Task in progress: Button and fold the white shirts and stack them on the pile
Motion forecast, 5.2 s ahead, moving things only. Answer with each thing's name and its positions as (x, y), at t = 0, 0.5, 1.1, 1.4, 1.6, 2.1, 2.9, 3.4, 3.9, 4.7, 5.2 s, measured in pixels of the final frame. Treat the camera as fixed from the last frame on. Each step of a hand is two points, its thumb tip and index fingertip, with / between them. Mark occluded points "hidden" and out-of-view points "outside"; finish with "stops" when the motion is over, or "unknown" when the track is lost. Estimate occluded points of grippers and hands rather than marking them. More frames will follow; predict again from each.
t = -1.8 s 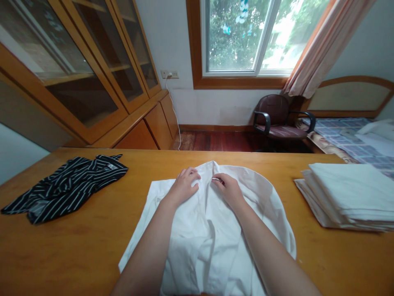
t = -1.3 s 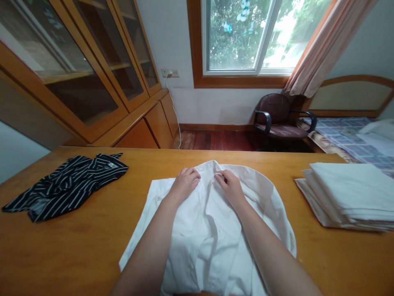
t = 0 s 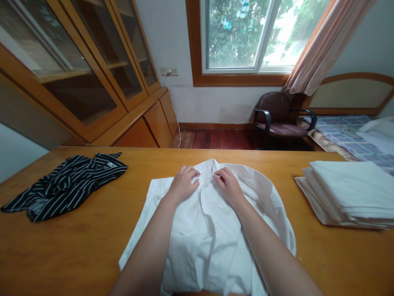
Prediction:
left hand: (197, 179)/(201, 177) (198, 179)/(199, 178) (201, 178)/(203, 179) (206, 180)/(206, 181) (206, 181)/(207, 182) (204, 179)/(206, 179) (207, 181)/(208, 183) stops
right hand: (215, 177)/(213, 178) (216, 176)/(214, 177) (215, 176)/(213, 177) (212, 179)/(211, 180) (211, 180)/(210, 181) (209, 184)/(207, 186) (211, 180)/(211, 181) (210, 182)/(210, 182) (211, 183)/(212, 180) (210, 182)/(211, 181) (209, 183)/(209, 183)

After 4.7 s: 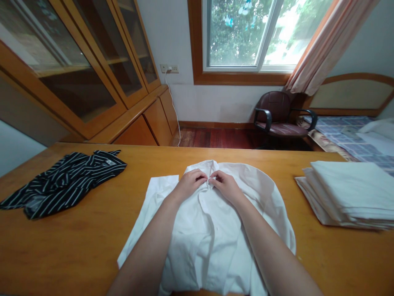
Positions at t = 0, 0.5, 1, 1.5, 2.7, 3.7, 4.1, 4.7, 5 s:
left hand: (206, 179)/(207, 181) (206, 182)/(208, 183) (209, 183)/(205, 182) (207, 183)/(204, 182) (207, 183)/(203, 181) (205, 183)/(200, 180) stops

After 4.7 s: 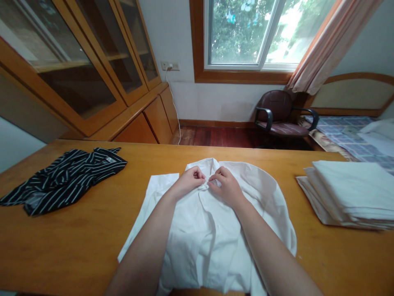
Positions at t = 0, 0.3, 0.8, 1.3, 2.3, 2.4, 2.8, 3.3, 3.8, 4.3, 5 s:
left hand: (205, 182)/(200, 178) (205, 181)/(200, 178) (206, 181)/(199, 178) (205, 181)/(197, 178) (208, 178)/(199, 176) (208, 178)/(199, 176) (207, 177)/(197, 176) (208, 177)/(198, 175) (207, 178)/(198, 176) (205, 177)/(200, 176) (198, 172)/(201, 169)
right hand: (210, 182)/(209, 182) (208, 183)/(209, 182) (207, 183)/(210, 183) (207, 183)/(210, 182) (207, 183)/(209, 184) (207, 183)/(209, 184) (207, 182)/(209, 183) (207, 182)/(209, 182) (208, 182)/(209, 182) (209, 181)/(209, 182) (211, 178)/(206, 169)

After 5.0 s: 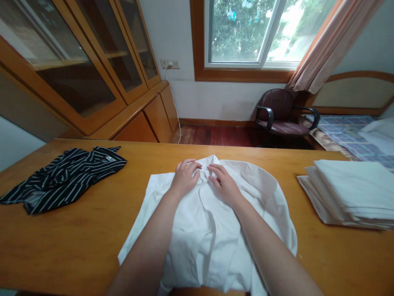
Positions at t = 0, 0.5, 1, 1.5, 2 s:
left hand: (198, 171)/(202, 168) (200, 171)/(203, 172) (205, 175)/(204, 174) (202, 172)/(203, 173) (202, 171)/(203, 169)
right hand: (211, 177)/(206, 168) (213, 175)/(211, 176) (214, 174)/(212, 175) (210, 178)/(211, 170) (210, 180)/(210, 169)

